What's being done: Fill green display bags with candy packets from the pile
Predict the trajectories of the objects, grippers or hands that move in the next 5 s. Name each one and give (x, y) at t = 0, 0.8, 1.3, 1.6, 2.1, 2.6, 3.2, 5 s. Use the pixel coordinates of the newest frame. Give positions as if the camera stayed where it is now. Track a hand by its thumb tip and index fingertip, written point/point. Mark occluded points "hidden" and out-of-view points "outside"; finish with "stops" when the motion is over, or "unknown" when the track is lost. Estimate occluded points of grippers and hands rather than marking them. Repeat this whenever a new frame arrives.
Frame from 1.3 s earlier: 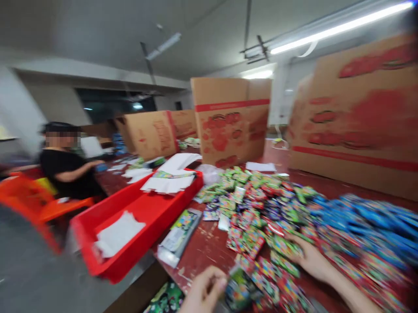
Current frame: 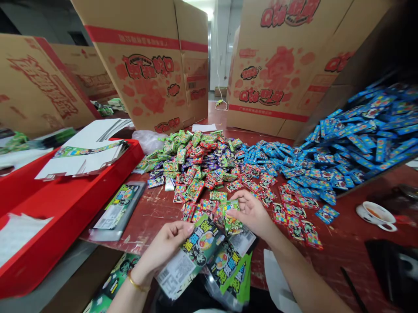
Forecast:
green display bag: (189, 257) (201, 252) (198, 252) (208, 250) (200, 259) (177, 258) (190, 256) hidden
green candy packet: (231, 215) (236, 212) (229, 223) (228, 222) hidden hidden hidden hidden
red candy packet: hidden hidden hidden hidden hidden (223, 209) (237, 224) hidden
left hand: (196, 229)/(203, 232) (198, 233)/(198, 248) (204, 230)/(209, 234) (210, 234)/(213, 237) (203, 232)/(204, 242) (176, 235)/(181, 232) (195, 226)/(201, 230) unknown
right hand: (228, 214)/(231, 201) (235, 213)/(241, 202) (230, 219)/(225, 216) (227, 222)/(224, 220) (224, 234)/(223, 232) (220, 214)/(219, 197) (237, 216)/(237, 203) (229, 180)/(232, 175)

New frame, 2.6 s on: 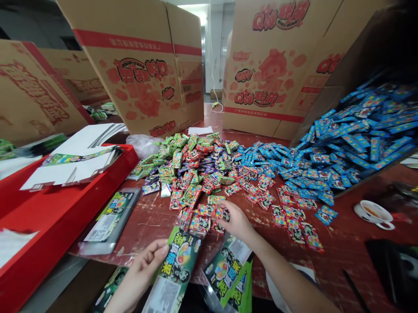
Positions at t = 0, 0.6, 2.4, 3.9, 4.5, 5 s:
green display bag: (172, 274) (186, 270) hidden (218, 264) (228, 256) (243, 245)
red candy packet: (221, 216) (235, 232) hidden hidden hidden hidden
purple candy packet: hidden hidden (228, 180) (243, 211) (244, 218) (261, 213)
left hand: (170, 248)/(176, 244) (191, 237)/(198, 240) unknown
right hand: (218, 221)/(217, 203) (236, 223)/(234, 209) (225, 185)/(229, 179) (247, 210)/(243, 200) (242, 222)/(245, 220) (261, 225)/(256, 208)

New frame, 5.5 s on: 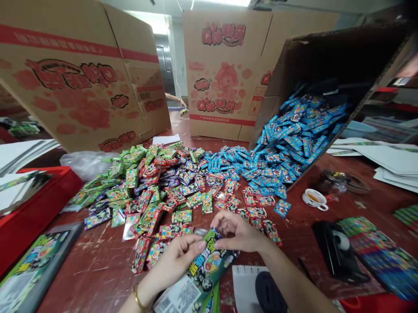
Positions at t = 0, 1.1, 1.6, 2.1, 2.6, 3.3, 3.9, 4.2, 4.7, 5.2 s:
green display bag: (195, 276) hidden (172, 311) outside outside outside outside outside outside outside
blue candy packet: hidden (235, 189) (224, 223) (222, 234) (200, 247) (179, 274) hidden hidden hidden hidden
right hand: (217, 249)/(216, 229) (239, 187)/(238, 183) (222, 231)/(228, 209) (222, 237)/(229, 218) (194, 243)/(191, 232) (179, 281)/(174, 277) (166, 310)/(162, 307) outside/(173, 302) outside/(177, 307) outside/(177, 306)

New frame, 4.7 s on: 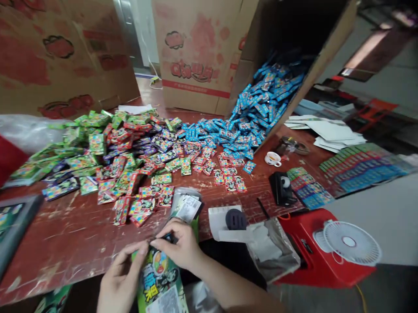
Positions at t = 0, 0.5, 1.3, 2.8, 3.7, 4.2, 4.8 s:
green display bag: (161, 283) (164, 278) (161, 295) (218, 247) (215, 233) (210, 245) (183, 283)
left hand: (147, 248)/(143, 241) (151, 241)/(149, 240) (157, 247)/(152, 244) (225, 209)/(222, 213) (216, 197)/(206, 187) (213, 242)/(209, 217) unknown
right hand: (154, 241)/(157, 234) (159, 239)/(157, 234) (160, 239)/(160, 241) (226, 204)/(220, 191) (226, 200)/(222, 191) (223, 207)/(233, 172) (189, 221)/(195, 208)

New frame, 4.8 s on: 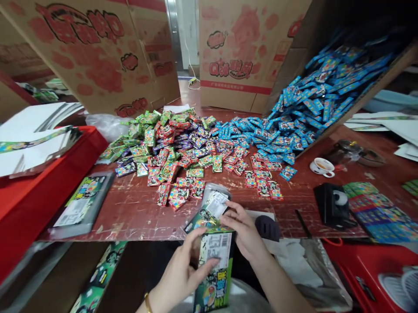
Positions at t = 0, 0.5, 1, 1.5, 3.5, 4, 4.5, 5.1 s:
green display bag: (214, 268) (208, 261) (210, 261) (210, 263) (381, 202) (376, 204) hidden hidden
right hand: (222, 214)/(228, 203) (215, 224)/(222, 209) (215, 217)/(222, 203) (218, 220)/(220, 209) (386, 206)/(395, 201) (377, 201)/(406, 191) unknown

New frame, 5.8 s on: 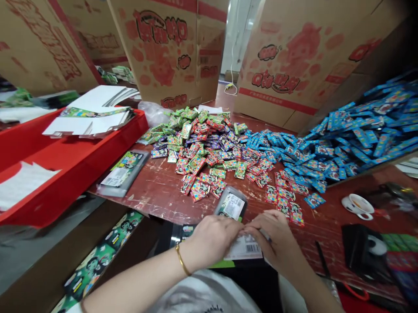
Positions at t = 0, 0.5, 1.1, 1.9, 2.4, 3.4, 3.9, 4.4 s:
small bunch of green display bags: (225, 250) (224, 264) (222, 230) (216, 212) (217, 209) (241, 210) stops
green display bag: hidden hidden hidden (212, 201) (204, 192) (203, 217) (210, 224) (215, 214)
green candy packet: hidden hidden hidden hidden hidden (238, 176) (239, 203) (233, 194)
left hand: (238, 238)/(244, 233) (214, 253)/(198, 248) (229, 210)/(222, 220) (211, 196)/(206, 203) (205, 198)/(196, 179) (205, 196)/(206, 202) (215, 201)/(214, 209) (216, 195)/(215, 201)
right hand: (248, 230)/(245, 235) (251, 233)/(253, 244) (238, 207)/(237, 214) (225, 203)/(212, 203) (220, 215)/(219, 213) (244, 177)/(243, 171) (235, 192)/(231, 196) (232, 196)/(232, 192)

